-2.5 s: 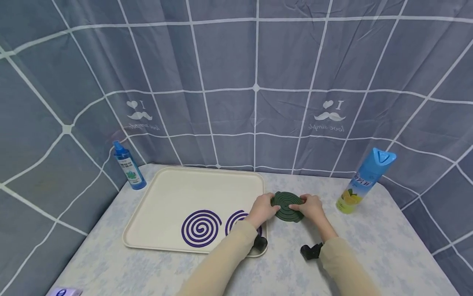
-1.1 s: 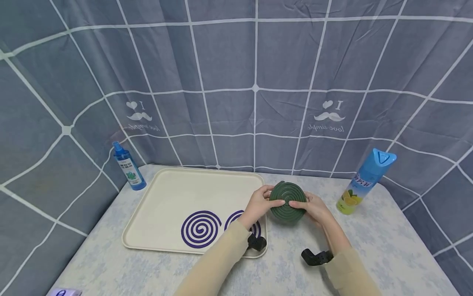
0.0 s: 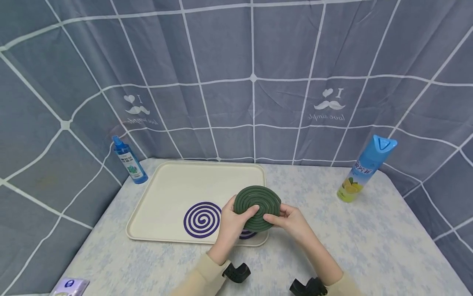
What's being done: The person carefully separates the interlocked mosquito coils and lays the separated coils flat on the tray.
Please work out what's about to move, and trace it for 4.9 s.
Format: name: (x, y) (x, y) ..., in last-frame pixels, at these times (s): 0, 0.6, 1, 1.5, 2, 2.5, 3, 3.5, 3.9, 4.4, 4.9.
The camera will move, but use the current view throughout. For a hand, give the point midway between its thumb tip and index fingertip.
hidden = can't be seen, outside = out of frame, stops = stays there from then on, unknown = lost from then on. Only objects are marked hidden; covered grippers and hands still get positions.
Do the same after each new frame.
green spiral mosquito coil: (256, 207) (255, 216) (255, 218) (248, 210) (251, 217) (255, 228) (247, 214) (252, 221) (253, 227) (243, 211) (251, 221)
green spiral mosquito coil: (259, 207) (257, 216) (258, 218) (250, 209) (253, 217) (258, 228) (249, 214) (254, 221) (255, 227) (246, 210) (253, 221)
left hand: (253, 201) (253, 209) (255, 211) (245, 206) (250, 213) (255, 222) (246, 209) (250, 218) (251, 224) (241, 206) (249, 217)
right hand: (263, 213) (269, 205) (270, 212) (265, 210) (264, 209) (261, 211) (262, 208) (261, 210) (259, 214) (259, 209) (258, 210)

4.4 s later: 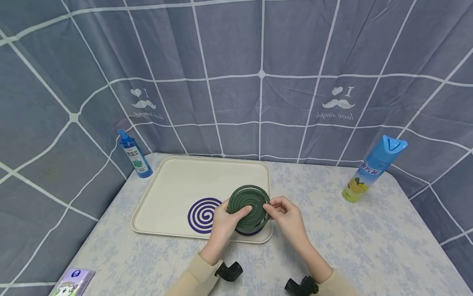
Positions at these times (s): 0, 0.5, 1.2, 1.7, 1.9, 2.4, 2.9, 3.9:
green spiral mosquito coil: (248, 208) (256, 219) (252, 214) (254, 217) (255, 219) (257, 224) (252, 216) (252, 214)
green spiral mosquito coil: (251, 208) (258, 218) (254, 213) (256, 216) (257, 219) (260, 224) (254, 215) (255, 214)
left hand: (247, 203) (254, 215) (250, 212) (252, 211) (254, 216) (256, 216) (252, 211) (252, 207)

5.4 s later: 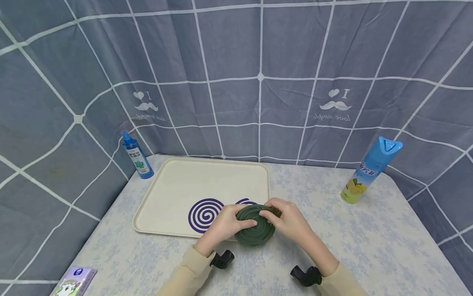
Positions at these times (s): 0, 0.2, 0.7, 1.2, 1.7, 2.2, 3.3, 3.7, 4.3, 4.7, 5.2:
green spiral mosquito coil: (254, 224) (253, 216) (255, 223) (253, 218) (252, 225) (252, 227) (253, 225) (252, 223) (258, 207) (256, 204) (254, 207)
green spiral mosquito coil: (256, 224) (255, 215) (257, 223) (255, 217) (253, 225) (253, 227) (255, 226) (255, 223) (261, 205) (260, 202) (258, 205)
left hand: (255, 219) (252, 212) (255, 218) (253, 211) (251, 208) (249, 211) (249, 211) (245, 206) (241, 206) stops
right hand: (260, 214) (261, 209) (260, 215) (260, 209) (256, 218) (252, 222) (261, 218) (261, 214) (270, 202) (271, 203) (266, 210)

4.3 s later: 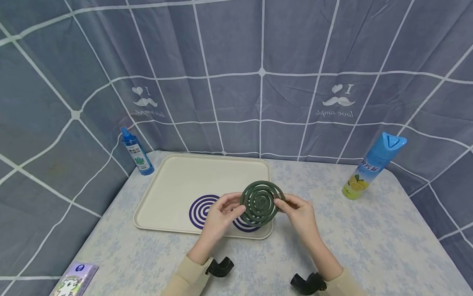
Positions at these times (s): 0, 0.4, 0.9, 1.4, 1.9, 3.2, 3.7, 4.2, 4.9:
green spiral mosquito coil: (259, 204) (258, 201) (255, 205) (257, 211) (254, 216) (258, 211) (258, 226) (257, 211) (257, 221)
green spiral mosquito coil: (262, 202) (261, 199) (260, 202) (261, 210) (259, 213) (264, 213) (263, 228) (262, 214) (261, 222)
left hand: (242, 204) (239, 205) (239, 205) (239, 205) (238, 207) (242, 206) (245, 213) (242, 203) (243, 208)
right hand: (272, 199) (272, 200) (268, 207) (268, 206) (267, 207) (271, 203) (264, 215) (267, 203) (262, 211)

